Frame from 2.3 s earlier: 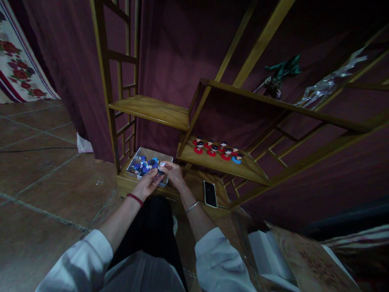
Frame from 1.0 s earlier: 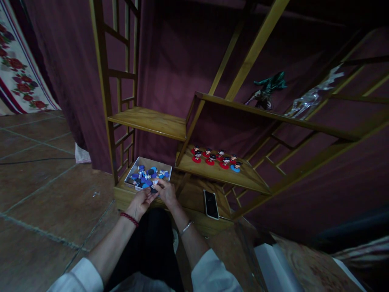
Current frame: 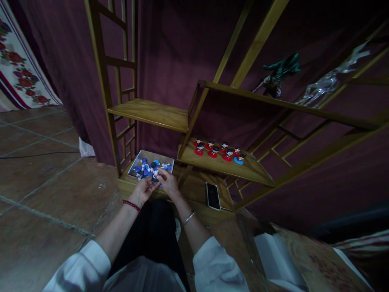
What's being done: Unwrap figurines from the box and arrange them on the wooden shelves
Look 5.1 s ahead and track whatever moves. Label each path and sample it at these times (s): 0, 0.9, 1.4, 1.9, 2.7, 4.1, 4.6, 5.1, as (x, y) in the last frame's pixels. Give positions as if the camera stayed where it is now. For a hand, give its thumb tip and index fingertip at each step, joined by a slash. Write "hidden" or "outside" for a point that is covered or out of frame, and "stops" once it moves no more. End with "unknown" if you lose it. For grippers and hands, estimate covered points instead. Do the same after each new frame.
small white and purple figurine: (156, 174) (157, 174) (158, 175) (159, 175) (160, 173) (156, 163) (153, 156) (153, 152)
round black figurine base: (154, 180) (155, 180) (157, 181) (157, 180) (158, 179) (156, 169) (152, 161) (152, 158)
right hand: (158, 177)/(156, 169) (158, 176)/(157, 174) (158, 177)/(157, 174) (160, 177)/(158, 173) (161, 177)/(159, 172) (154, 172)/(153, 164) (149, 165)/(150, 156) (149, 161)/(149, 152)

